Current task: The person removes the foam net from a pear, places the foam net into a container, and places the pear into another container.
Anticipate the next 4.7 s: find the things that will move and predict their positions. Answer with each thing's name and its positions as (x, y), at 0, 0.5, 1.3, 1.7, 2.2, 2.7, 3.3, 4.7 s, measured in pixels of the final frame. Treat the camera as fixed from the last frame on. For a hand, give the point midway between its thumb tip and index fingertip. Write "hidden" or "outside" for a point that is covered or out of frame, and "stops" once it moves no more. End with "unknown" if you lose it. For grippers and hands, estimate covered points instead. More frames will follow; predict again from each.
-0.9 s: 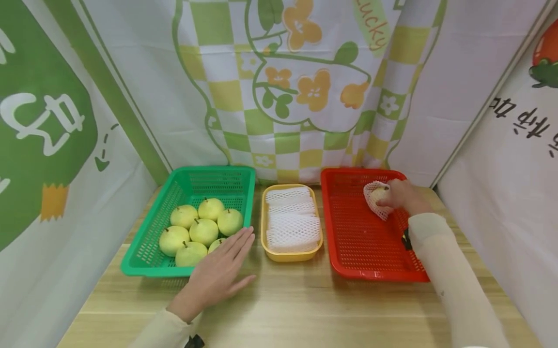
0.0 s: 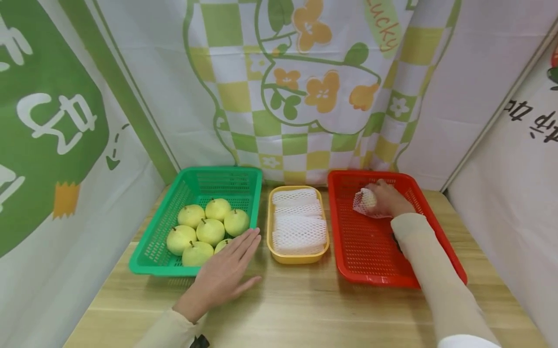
yellow-green pear: (371, 201) (369, 202) (368, 194) (362, 197) (336, 231) (304, 281) (296, 302) (306, 304)
white foam net sleeve: (366, 202) (364, 202) (364, 195) (357, 197) (333, 232) (298, 283) (291, 304) (299, 304)
left hand: (253, 255) (253, 255) (253, 255) (254, 254) (254, 254) (254, 254) (253, 254) (268, 297)
right hand: (356, 199) (357, 203) (356, 195) (350, 197) (324, 230) (295, 276) (289, 300) (294, 299)

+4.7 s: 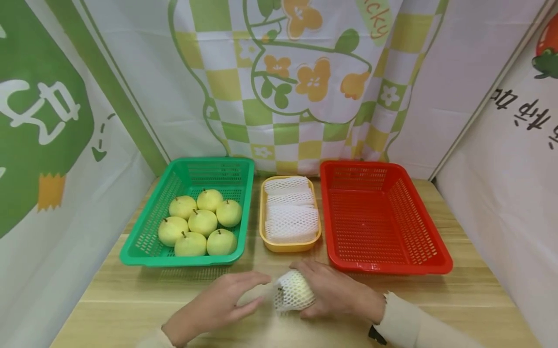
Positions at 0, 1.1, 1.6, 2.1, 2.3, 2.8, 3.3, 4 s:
yellow-green pear: (298, 291) (299, 289) (296, 288) (292, 289) (290, 288) (274, 291) (265, 289) (267, 288)
white foam net sleeve: (292, 292) (295, 288) (292, 288) (291, 288) (290, 288) (283, 292) (291, 288) (305, 244)
left hand: (261, 285) (285, 285) (283, 287) (279, 284) (280, 285) (268, 285) (264, 284) (263, 283)
right hand: (287, 287) (286, 283) (286, 283) (281, 284) (282, 282) (281, 290) (295, 287) (301, 242)

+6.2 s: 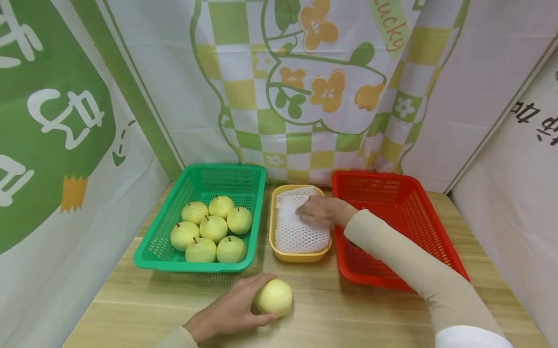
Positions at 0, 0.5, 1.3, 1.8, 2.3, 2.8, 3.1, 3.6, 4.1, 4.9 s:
yellow-green pear: (274, 298) (274, 298) (275, 298) (275, 298) (275, 302) (252, 261) (228, 214) (197, 179) (200, 183) (205, 193)
left hand: (271, 291) (271, 291) (272, 291) (272, 292) (272, 296) (249, 259) (224, 215) (197, 180) (198, 183) (204, 187)
right hand: (291, 215) (299, 200) (320, 242) (323, 256) stops

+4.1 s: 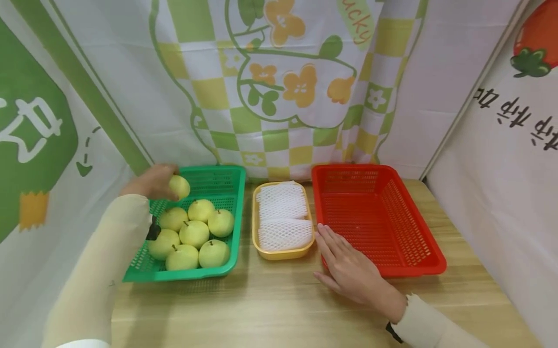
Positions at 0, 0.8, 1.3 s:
yellow-green pear: (177, 188) (183, 197) (187, 198)

